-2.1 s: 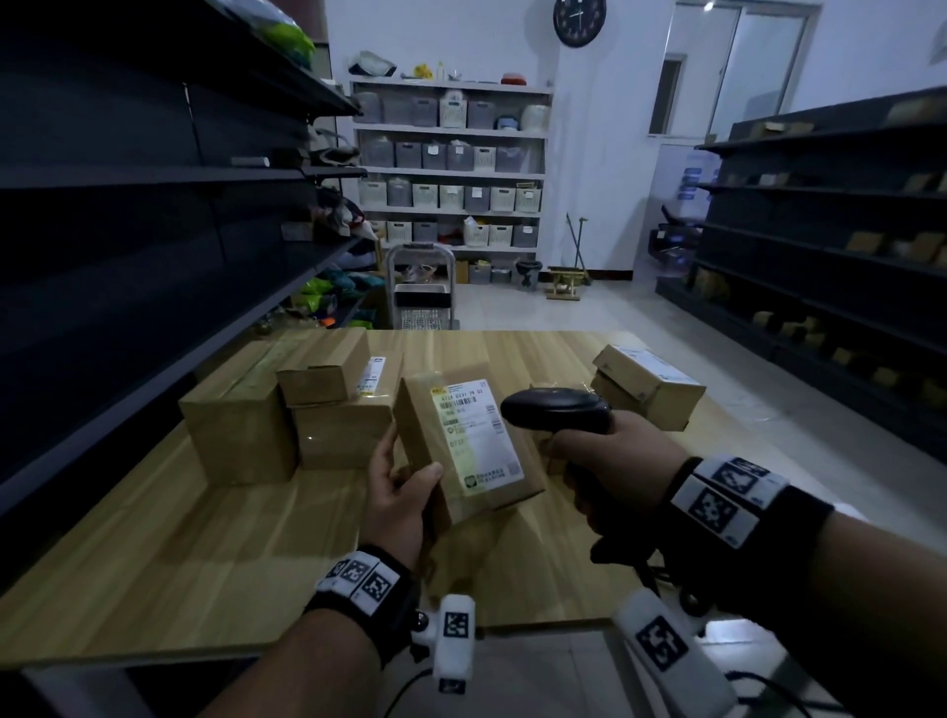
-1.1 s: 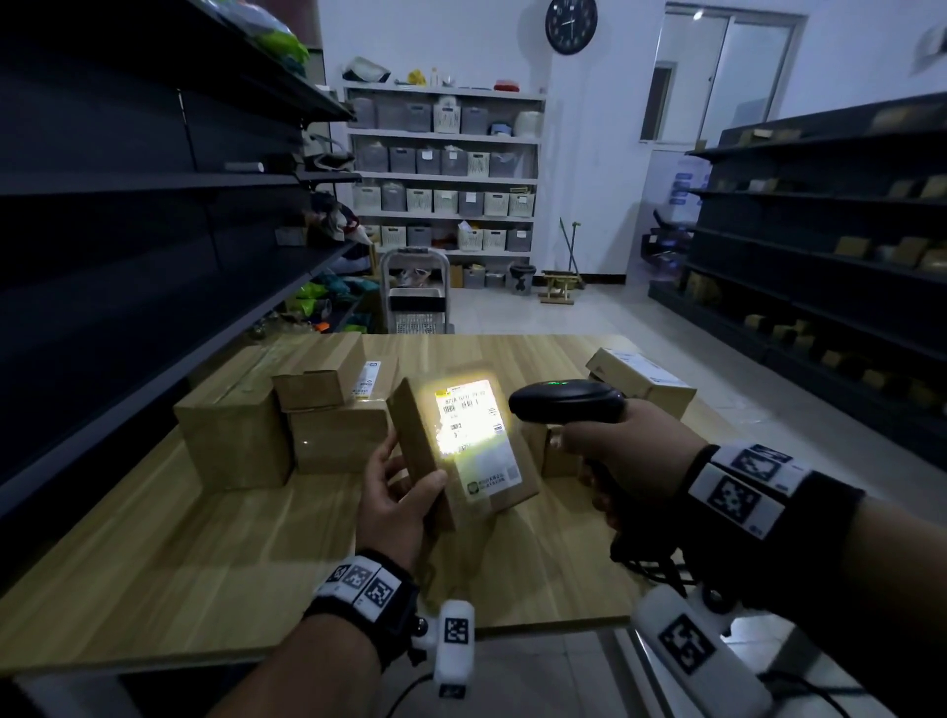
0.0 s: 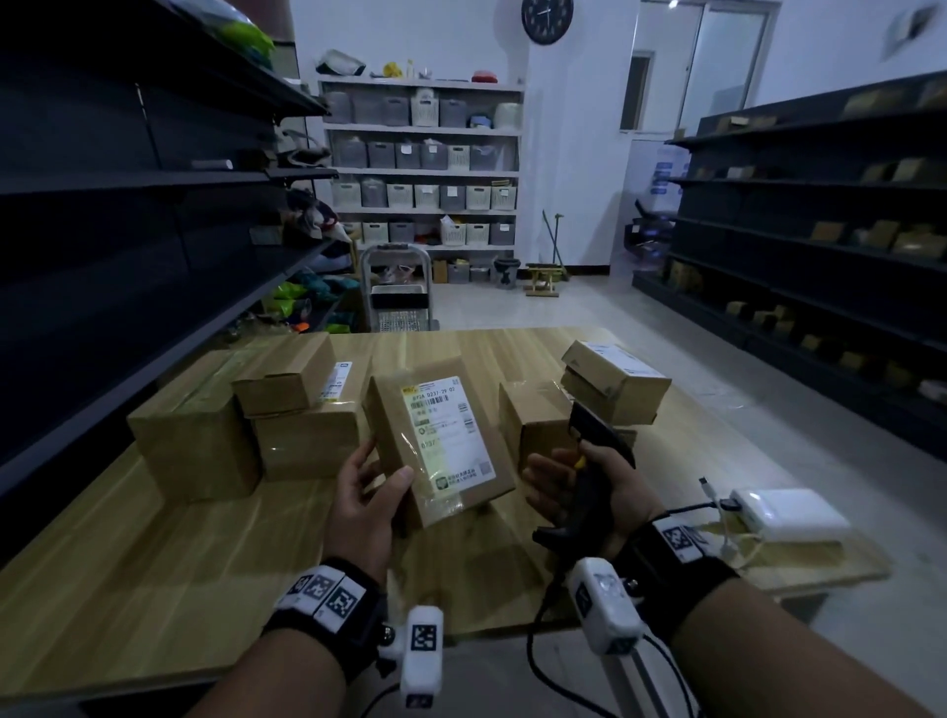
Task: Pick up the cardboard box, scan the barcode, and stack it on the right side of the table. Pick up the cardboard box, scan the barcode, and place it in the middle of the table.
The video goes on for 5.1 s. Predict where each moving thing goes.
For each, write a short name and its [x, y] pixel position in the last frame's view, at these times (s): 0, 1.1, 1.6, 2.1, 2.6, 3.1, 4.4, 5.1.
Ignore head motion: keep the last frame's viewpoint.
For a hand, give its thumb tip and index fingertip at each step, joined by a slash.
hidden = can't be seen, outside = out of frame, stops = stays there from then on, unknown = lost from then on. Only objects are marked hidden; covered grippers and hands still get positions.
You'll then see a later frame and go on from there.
black barcode scanner: [592, 481] [611, 482] [604, 478] [603, 480] [583, 482] [500, 485] [490, 491] [477, 470]
taped cardboard box with yellow-white label: [441, 440] [511, 373] [532, 373] stops
small narrow cardboard box: [284, 373] [284, 373] [284, 373] [284, 373] [284, 373] [290, 364] [373, 446] [369, 444]
left hand: [408, 467]/[370, 433] [474, 360]/[478, 378] [503, 343]/[500, 378] [476, 355]/[480, 393] [393, 385]/[390, 406] [310, 353]/[269, 341] [328, 466]/[373, 464] [325, 474]/[378, 464]
right hand: [572, 441]/[549, 457] [603, 447]/[591, 472] [594, 445]/[586, 479] [593, 446]/[586, 471] [570, 445]/[562, 467] [486, 453]/[474, 473] [478, 459]/[462, 477] [445, 459]/[451, 465]

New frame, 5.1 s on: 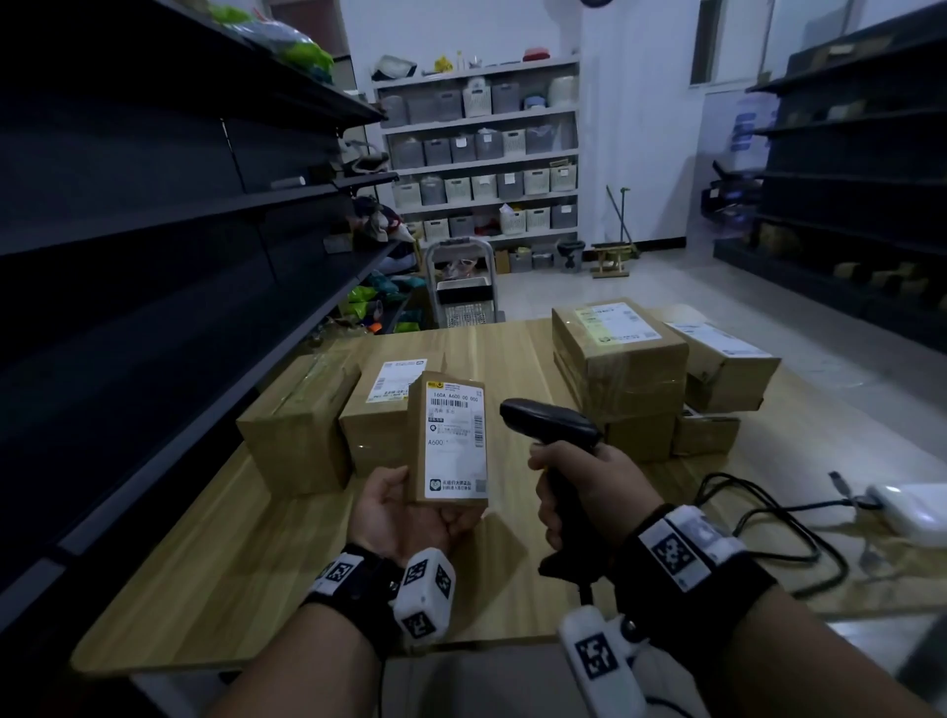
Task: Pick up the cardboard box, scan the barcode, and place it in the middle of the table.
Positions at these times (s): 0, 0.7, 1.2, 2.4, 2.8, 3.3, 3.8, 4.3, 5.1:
black barcode scanner: [564, 466] [573, 473] [579, 474] [665, 490] stops
small narrow cardboard box: [448, 440] [449, 440] [449, 441] [458, 439] [497, 437] [545, 426] [561, 433] stops
medium cardboard box with white label: [385, 412] [385, 412] [385, 412] [385, 412] [385, 412] [385, 412] [385, 412] [407, 400] [448, 442]
left hand: [410, 470]/[459, 459] [413, 473]/[459, 461] [412, 471]/[460, 456] [449, 464]/[478, 458] [508, 427]/[482, 436] [578, 432]/[524, 413] [550, 433]/[530, 408] [438, 400]/[411, 390] [447, 435]/[406, 418]
right hand: [529, 455]/[535, 461] [533, 463]/[541, 474] [535, 466]/[553, 480] [646, 453]/[650, 492] [642, 452]/[647, 497] [642, 451]/[641, 486] [645, 450]/[635, 475] [644, 450]/[641, 487] [642, 449]/[641, 489]

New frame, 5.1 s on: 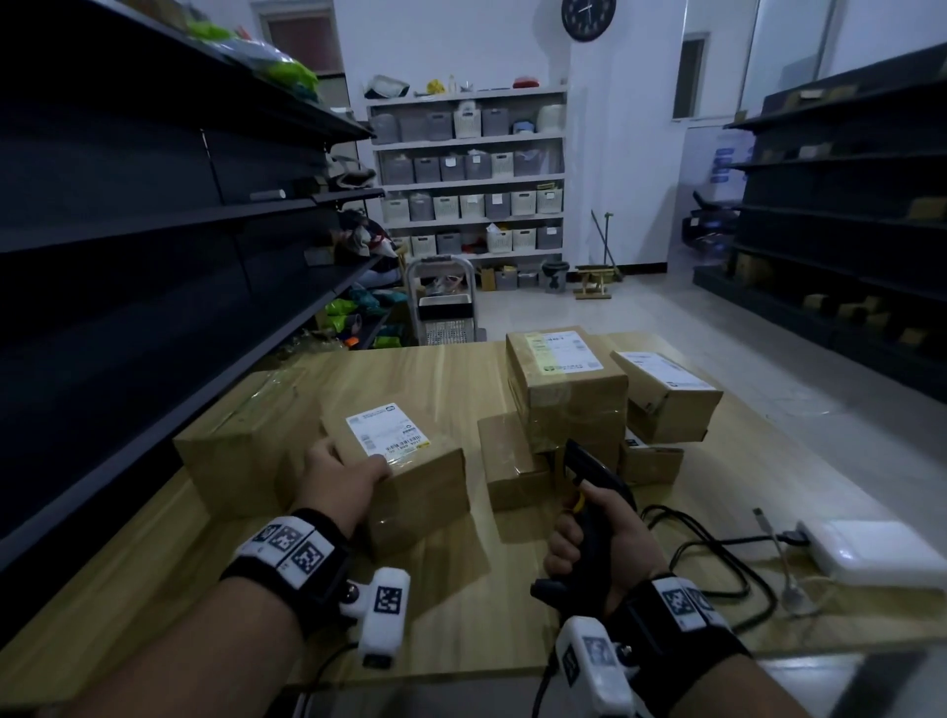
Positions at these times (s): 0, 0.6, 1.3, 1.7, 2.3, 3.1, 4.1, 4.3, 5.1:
black barcode scanner: [592, 526] [592, 522] [586, 533] [537, 505] [513, 492] [519, 487] [543, 488] [555, 500] [579, 530]
medium cardboard box with white label: [397, 466] [412, 456] [411, 442] [412, 440] [400, 439] [399, 441] [391, 443] [396, 444] [403, 449]
left hand: [390, 460]/[352, 441] [406, 474]/[380, 453] [409, 516]/[326, 457] [406, 513]/[346, 459] [406, 507]/[345, 459] [405, 504]/[347, 459] [398, 502]/[348, 458] [401, 502]/[355, 464] [387, 472]/[367, 450]
right hand: [577, 482]/[573, 523] [572, 481]/[569, 520] [564, 488]/[565, 527] [495, 492]/[508, 508] [467, 496]/[483, 506] [477, 493]/[491, 509] [499, 490]/[509, 502] [508, 482]/[516, 503] [554, 490]/[538, 508]

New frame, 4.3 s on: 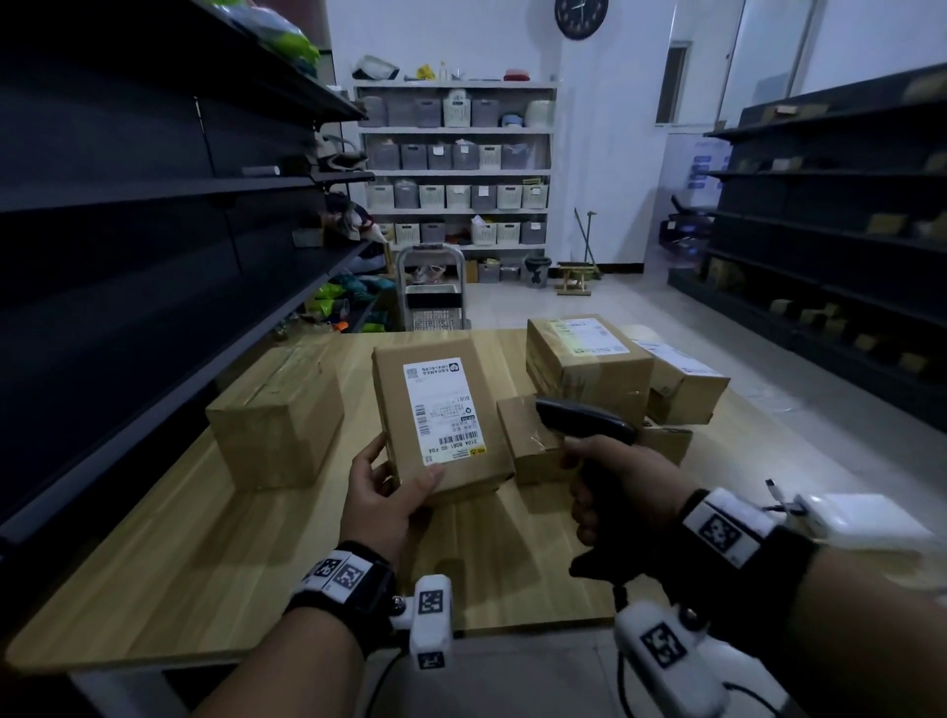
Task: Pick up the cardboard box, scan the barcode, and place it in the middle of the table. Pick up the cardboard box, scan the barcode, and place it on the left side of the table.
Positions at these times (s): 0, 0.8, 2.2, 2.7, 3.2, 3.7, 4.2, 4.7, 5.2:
black barcode scanner: [601, 466] [616, 496] [609, 497] [608, 496] [610, 499] [582, 498] [530, 495] [516, 474] [521, 473]
medium cardboard box with white label: [441, 416] [463, 416] stops
long taped cardboard box: [277, 416] [277, 416] [275, 406] [299, 417] [297, 413] [355, 441] [409, 465] [374, 475] [397, 471]
left hand: [440, 472]/[390, 437] [429, 443]/[401, 424] [342, 371]/[324, 372] [325, 423]/[267, 416] [256, 405]/[223, 428] [279, 470]/[308, 484] [322, 527]/[346, 520] [305, 502]/[353, 493] [299, 496]/[322, 472]
right hand: [559, 449]/[561, 470] [596, 459]/[572, 478] [597, 455]/[572, 477] [596, 453]/[571, 472] [602, 456]/[577, 475] [558, 465]/[539, 473] [483, 505]/[488, 498] [465, 491]/[462, 465] [472, 493]/[480, 475]

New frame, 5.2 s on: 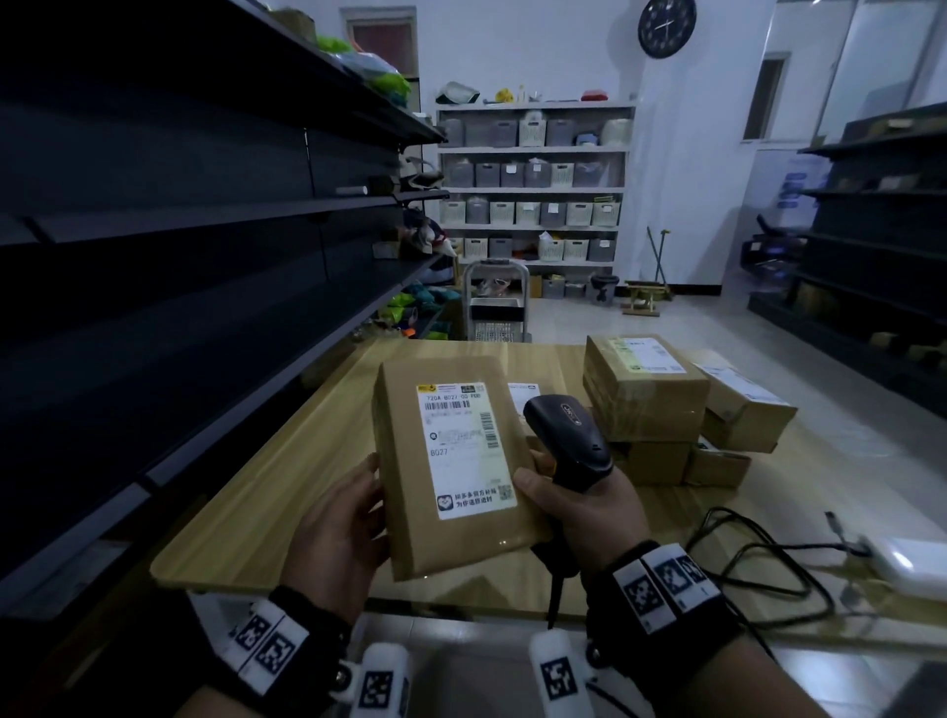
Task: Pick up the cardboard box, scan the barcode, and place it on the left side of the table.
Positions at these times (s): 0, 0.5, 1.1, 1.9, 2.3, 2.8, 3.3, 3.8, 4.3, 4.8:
black barcode scanner: [567, 471] [551, 475] [494, 447] [504, 445] [510, 446] [511, 447] [562, 457] [614, 508] stops
long taped cardboard box: [456, 462] [391, 445] [404, 453] [399, 445] [397, 444] [395, 443] [393, 443] [414, 452] [418, 437] [420, 434]
left hand: [376, 469]/[395, 452] [351, 458]/[360, 450] [395, 492]/[359, 451] [374, 471]/[350, 456] [375, 468]/[350, 454] [373, 468]/[352, 455] [374, 460]/[360, 456] [383, 426]/[390, 451] [394, 412]/[400, 427] [373, 405]/[381, 434]
right hand: [521, 483]/[529, 468] [516, 479]/[524, 497] [454, 457]/[473, 481] [467, 454]/[472, 460] [475, 456]/[484, 463] [474, 456]/[480, 465] [529, 450]/[539, 459] [601, 471]/[596, 486] stops

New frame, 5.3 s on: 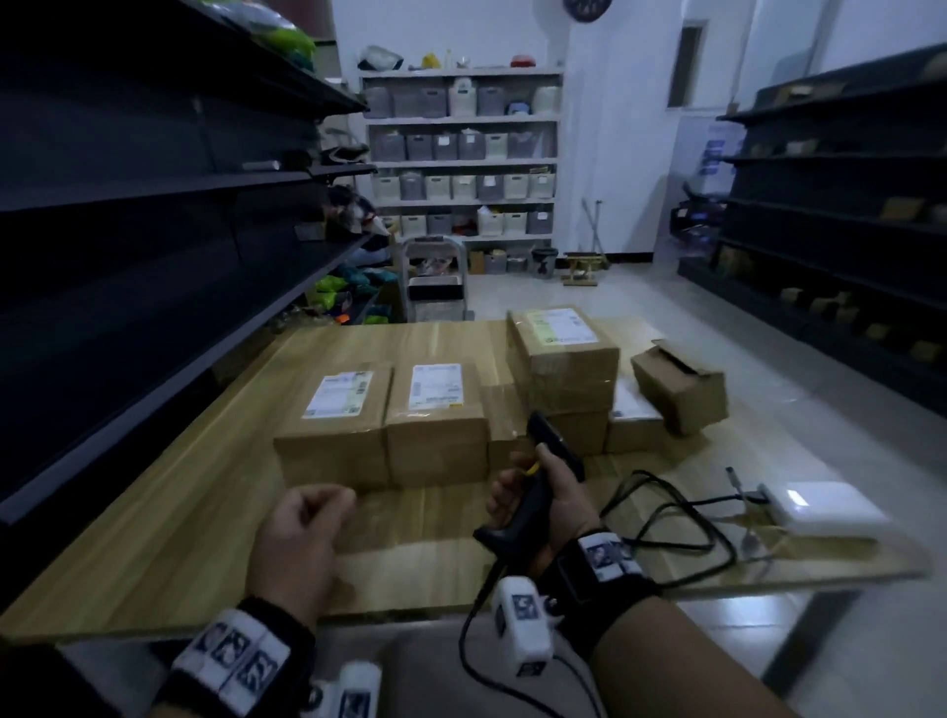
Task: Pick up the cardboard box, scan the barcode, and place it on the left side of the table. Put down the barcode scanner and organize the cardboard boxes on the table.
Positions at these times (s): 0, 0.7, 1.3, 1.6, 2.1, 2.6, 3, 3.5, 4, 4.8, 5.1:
black barcode scanner: [536, 489] [717, 443] [783, 437] [752, 451] [748, 474] stops
left hand: [350, 491]/[345, 494] [642, 493]/[642, 477] [714, 457]/[711, 442] [691, 471]/[697, 461] [691, 479]/[697, 473] [679, 411]/[684, 414] [662, 386]/[654, 385] [520, 317]/[497, 308] [371, 381]/[349, 371] [305, 416]/[280, 420] [291, 420]/[273, 423]
right hand: [530, 443]/[508, 460] [748, 397]/[706, 418] [808, 401]/[821, 432] [769, 420]/[798, 451] [768, 441]/[807, 473] [797, 386]/[812, 425] [760, 361]/[772, 387] [643, 317]/[649, 335] [525, 371]/[527, 382] [459, 403]/[474, 391] [455, 408]/[470, 393]

